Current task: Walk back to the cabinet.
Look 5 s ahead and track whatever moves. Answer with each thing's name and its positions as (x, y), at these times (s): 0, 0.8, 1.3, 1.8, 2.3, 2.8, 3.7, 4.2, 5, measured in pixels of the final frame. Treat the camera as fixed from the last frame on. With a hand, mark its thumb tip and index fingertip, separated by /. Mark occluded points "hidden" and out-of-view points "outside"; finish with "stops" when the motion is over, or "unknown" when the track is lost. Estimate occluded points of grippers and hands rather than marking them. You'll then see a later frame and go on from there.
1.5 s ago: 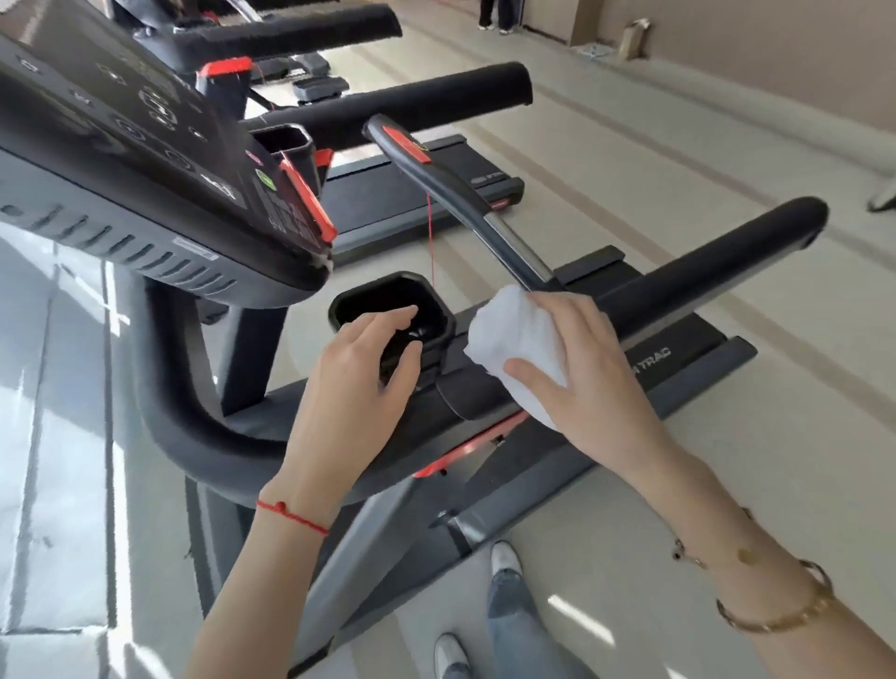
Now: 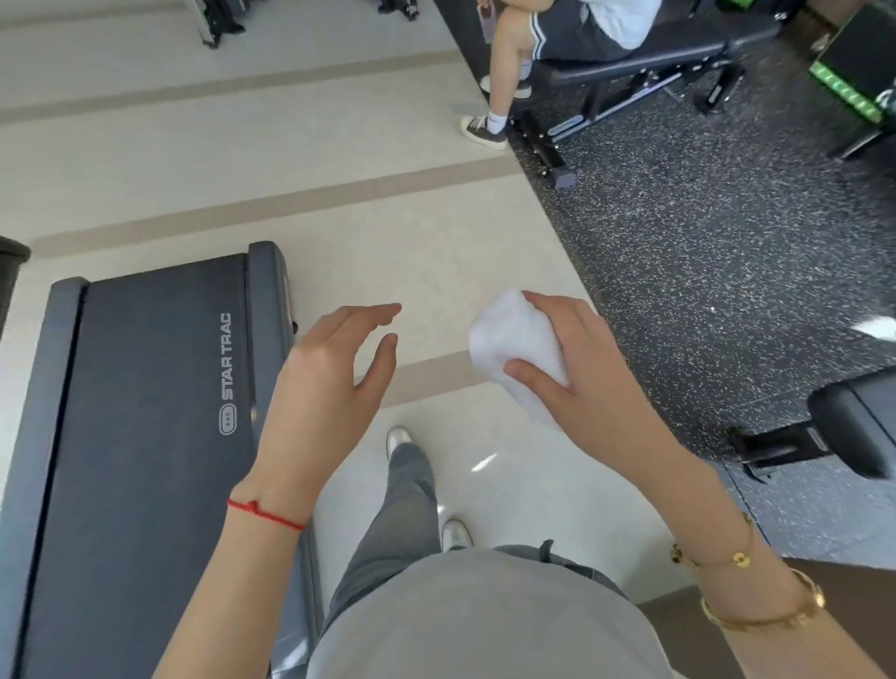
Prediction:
white towel: (517, 344) (290, 79) outside outside outside outside outside outside outside
left hand: (385, 337)/(396, 309) (168, 93)/(172, 79) (145, 14)/(147, 4) outside outside outside outside outside outside
right hand: (508, 357)/(520, 295) (287, 86)/(287, 45) (243, 0)/outside outside outside outside outside outside outside

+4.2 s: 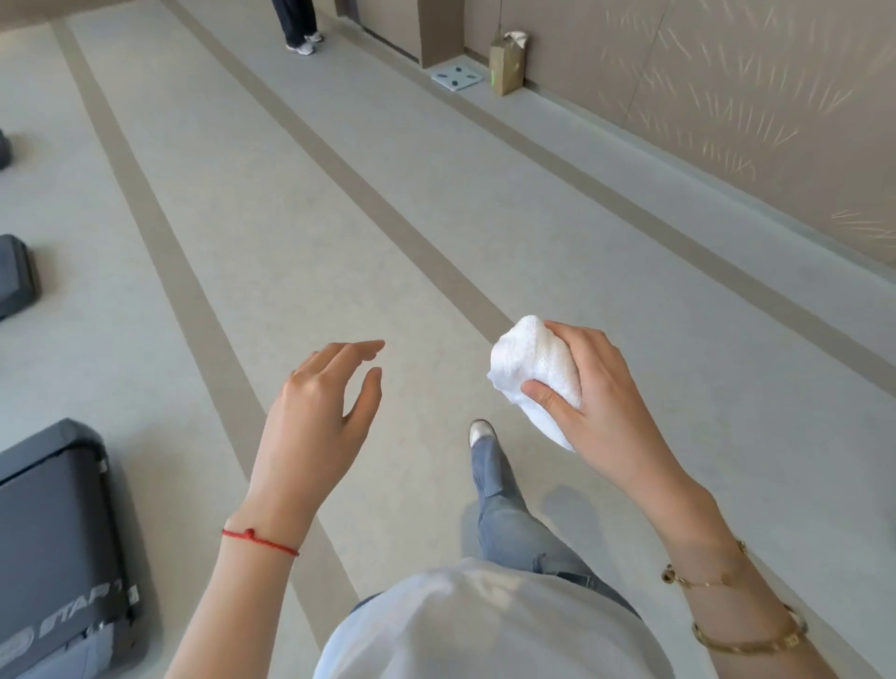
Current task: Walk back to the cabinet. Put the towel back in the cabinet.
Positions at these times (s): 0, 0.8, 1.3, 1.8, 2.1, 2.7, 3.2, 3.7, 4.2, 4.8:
white towel: (535, 370) (468, 78) outside outside outside outside outside outside outside outside
left hand: (374, 373)/(382, 349) (383, 76)/(385, 69) outside outside outside outside outside outside outside outside
right hand: (527, 381)/(541, 330) (464, 79)/(469, 60) outside outside outside outside outside outside outside outside

